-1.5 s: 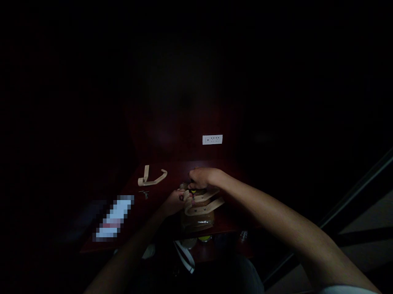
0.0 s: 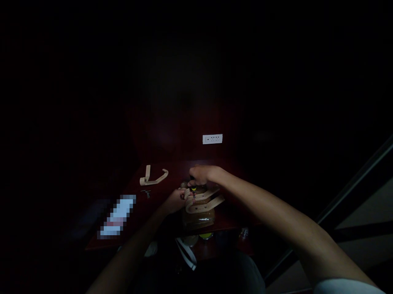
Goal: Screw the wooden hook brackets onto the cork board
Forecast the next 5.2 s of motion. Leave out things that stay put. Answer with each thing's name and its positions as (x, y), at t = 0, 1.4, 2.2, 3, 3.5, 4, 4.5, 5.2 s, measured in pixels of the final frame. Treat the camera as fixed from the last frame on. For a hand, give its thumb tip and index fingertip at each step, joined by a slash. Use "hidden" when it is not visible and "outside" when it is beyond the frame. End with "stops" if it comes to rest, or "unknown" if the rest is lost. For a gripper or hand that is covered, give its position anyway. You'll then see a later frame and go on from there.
right hand: (189, 186)/(195, 181) (189, 188)/(196, 183) (190, 189)/(193, 182) (196, 191)/(191, 184) (196, 191)/(194, 187) (196, 193)/(197, 188) (193, 193)/(198, 189) (195, 190)/(194, 186)

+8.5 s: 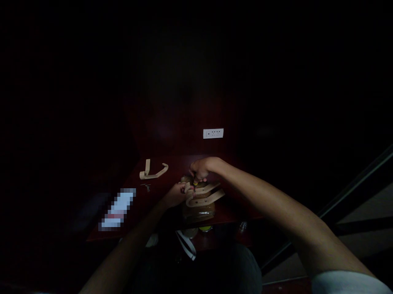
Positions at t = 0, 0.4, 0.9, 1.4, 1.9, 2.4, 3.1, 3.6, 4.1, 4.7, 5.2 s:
right hand: (197, 184)/(196, 182) (191, 183)/(198, 181) (194, 182)/(192, 179) (185, 180)/(187, 172) (188, 179)/(192, 174) (189, 174)/(186, 175) (192, 175)/(186, 169) (194, 171)/(188, 168) stops

